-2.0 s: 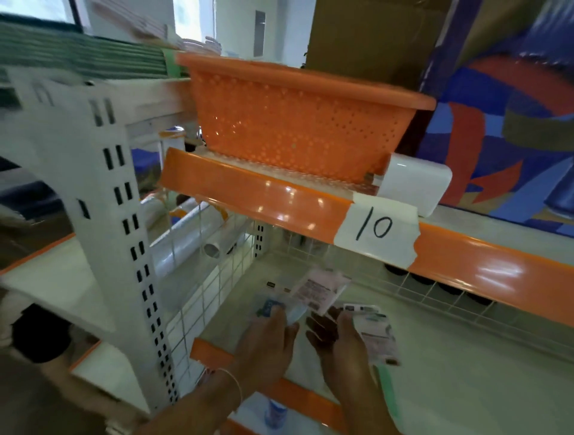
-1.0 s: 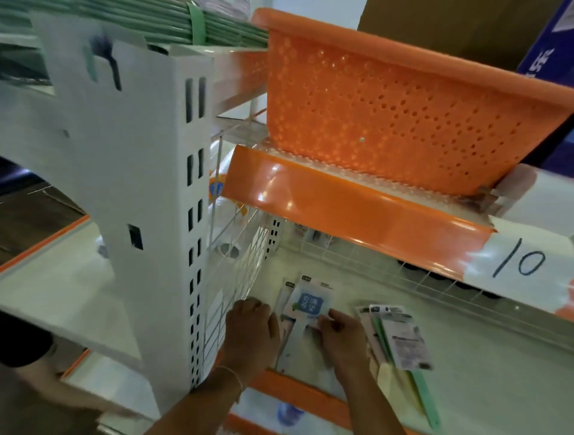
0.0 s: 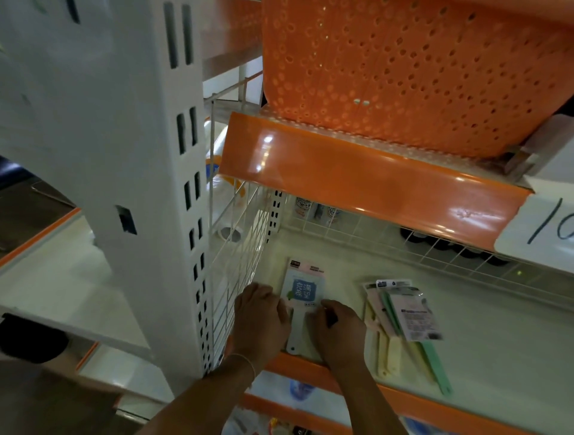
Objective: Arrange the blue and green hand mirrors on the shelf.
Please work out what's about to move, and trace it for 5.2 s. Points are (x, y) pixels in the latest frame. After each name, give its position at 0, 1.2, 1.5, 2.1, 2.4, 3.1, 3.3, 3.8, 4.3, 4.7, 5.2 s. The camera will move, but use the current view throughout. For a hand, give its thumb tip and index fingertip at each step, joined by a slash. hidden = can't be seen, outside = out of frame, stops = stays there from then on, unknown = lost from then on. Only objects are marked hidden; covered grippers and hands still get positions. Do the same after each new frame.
green square hand mirror: (415, 318) (407, 309) (421, 314) (435, 288) (381, 290) (352, 305) (349, 302) (344, 303) (342, 305) stops
green square hand mirror: (391, 311) (391, 311) (391, 311) (391, 311) (391, 311) (391, 311) (391, 311) (391, 311) (391, 311) (391, 311) (420, 314)
left hand: (280, 305)/(279, 312) (383, 306)/(382, 304) (399, 317)/(401, 313) (382, 282)/(386, 296) (351, 275)/(360, 291) (284, 285)/(288, 289) (286, 292)/(285, 299) (285, 295)/(281, 301) (285, 297)/(280, 298) (293, 289)/(286, 279) (409, 303)/(404, 291)
right hand: (319, 310)/(318, 303) (394, 320)/(422, 299) (412, 327)/(429, 304) (458, 286)/(419, 289) (411, 295)/(388, 298) (361, 308)/(357, 308) (361, 305)/(360, 307) (345, 315)/(350, 304) (345, 317)/(350, 304) (368, 315)/(372, 305) (414, 322)/(427, 315)

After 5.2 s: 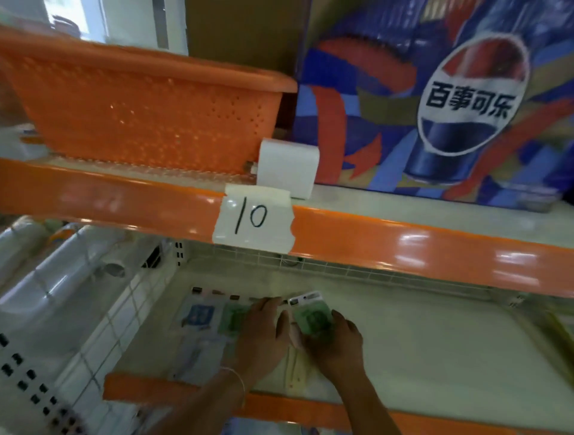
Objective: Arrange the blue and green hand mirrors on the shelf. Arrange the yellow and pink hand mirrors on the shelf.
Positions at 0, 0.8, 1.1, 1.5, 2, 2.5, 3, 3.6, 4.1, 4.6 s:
green square hand mirror: (314, 320) (330, 325) (297, 321) (256, 318) (237, 320) stops
yellow square hand mirror: hidden hidden hidden hidden hidden hidden hidden hidden (289, 312) (313, 321)
yellow square hand mirror with pink backing: hidden hidden hidden (305, 321) (305, 321) (305, 321) (305, 321) (295, 313) (318, 321) (342, 326)
left hand: (286, 310)/(286, 299) (300, 306)/(308, 309) (260, 296)/(265, 307) (176, 305)/(175, 314) (178, 320)/(177, 331) (178, 322)/(176, 327) (177, 327)/(175, 327) (221, 307)/(217, 287) (307, 329)/(307, 329) (334, 341)/(317, 321)
right hand: (299, 328)/(321, 320) (337, 333)/(345, 311) (309, 328)/(317, 306) (265, 324)/(279, 308) (251, 327)/(253, 335) (241, 327)/(251, 322) (243, 327)/(247, 329) (275, 326)/(301, 300) (311, 334)/(326, 315) (341, 339)/(354, 317)

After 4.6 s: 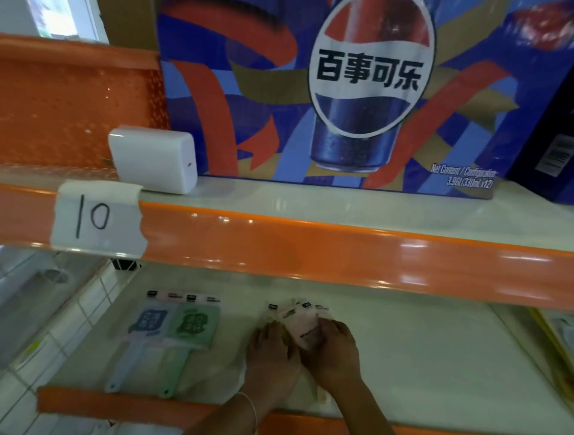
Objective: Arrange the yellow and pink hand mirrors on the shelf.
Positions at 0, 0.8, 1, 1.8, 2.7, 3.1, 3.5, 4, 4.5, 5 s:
yellow square hand mirror: (275, 322) (272, 332) (259, 332) (233, 331) (224, 333) stops
yellow square hand mirror with pink backing: (303, 326) (333, 335) (333, 335) (333, 335) (333, 335) (333, 335) (323, 330) (307, 327) (278, 307) (253, 320)
left hand: (290, 343)/(277, 323) (275, 346)/(266, 321) (253, 363)/(253, 347) (139, 327)/(139, 307) (136, 328)/(135, 321) (135, 324)/(132, 315) (123, 320)/(128, 327) (135, 329)/(134, 317) (133, 326)/(133, 316) (134, 322)/(132, 318)
right hand: (293, 342)/(317, 316) (282, 355)/(279, 351) (268, 365)/(270, 361) (229, 350)/(242, 343) (230, 355)/(242, 344) (241, 354)/(247, 339) (299, 349)/(332, 315) (292, 342)/(319, 318) (297, 304)/(274, 308) (269, 323)/(263, 328)

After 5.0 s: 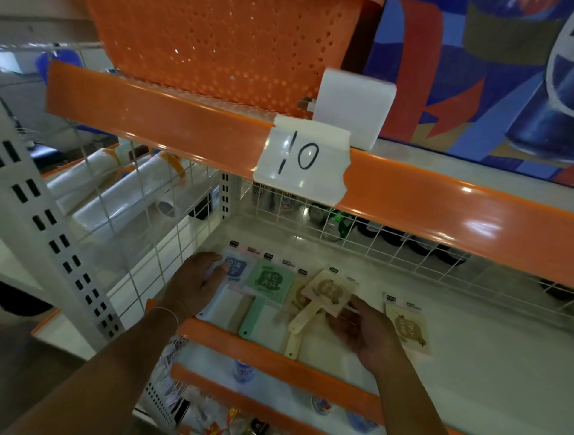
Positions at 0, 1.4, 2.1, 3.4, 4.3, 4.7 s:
yellow square hand mirror with pink backing: (329, 292) (309, 298) (308, 297) (304, 299) (304, 299) hidden
yellow square hand mirror: (408, 329) (408, 329) (408, 329) (350, 299) (314, 302) (309, 300)
right hand: (347, 299)/(339, 303) (313, 304)/(324, 290) (324, 308)/(337, 297) (334, 298)/(345, 298) (305, 306)/(331, 300) (305, 304)/(332, 295)

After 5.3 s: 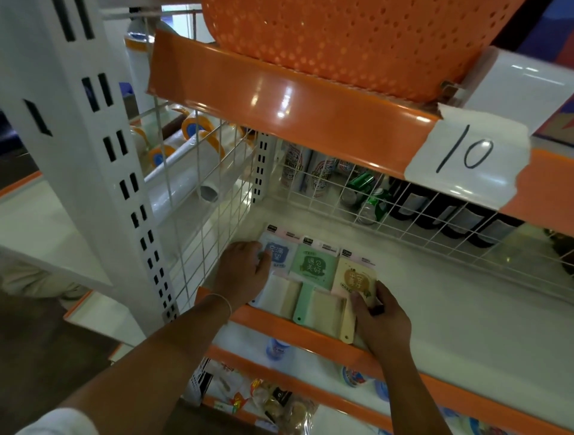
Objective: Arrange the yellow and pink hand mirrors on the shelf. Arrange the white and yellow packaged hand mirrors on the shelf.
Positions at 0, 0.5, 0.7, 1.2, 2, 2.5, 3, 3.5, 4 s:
left hand: (270, 250)/(260, 252) (269, 250)/(260, 250) (269, 252)/(260, 250) (269, 250)/(261, 256) (297, 268)/(294, 264) outside/(555, 417) outside outside outside
right hand: (357, 293)/(366, 287) (361, 290)/(367, 289) (378, 293)/(383, 284) (375, 296)/(369, 284) (414, 316)/(410, 309) outside outside outside outside

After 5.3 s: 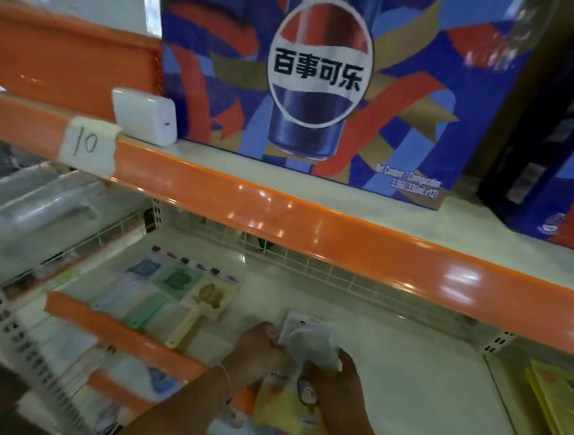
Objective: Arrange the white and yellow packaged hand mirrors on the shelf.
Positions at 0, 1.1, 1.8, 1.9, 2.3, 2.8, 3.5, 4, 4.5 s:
round white mirror in yellow packaging: (300, 370) (254, 322) (250, 327) stops
white and yellow packaged hand mirror: (558, 399) (558, 399) (558, 399) (558, 399) (558, 399) outside outside outside (442, 379)
left hand: (282, 352)/(279, 351) (232, 383)/(226, 383) (238, 418)/(230, 400) (252, 423)/(244, 401) (385, 369)/(380, 359) outside/(533, 416) outside/(549, 426) (524, 415)/(528, 370) (370, 358)/(409, 318)
right hand: (303, 370)/(323, 352) (241, 328)/(257, 310) (275, 320)/(281, 317) (298, 321)/(301, 317) (419, 364)/(421, 359) outside outside outside (433, 370)/(425, 388)

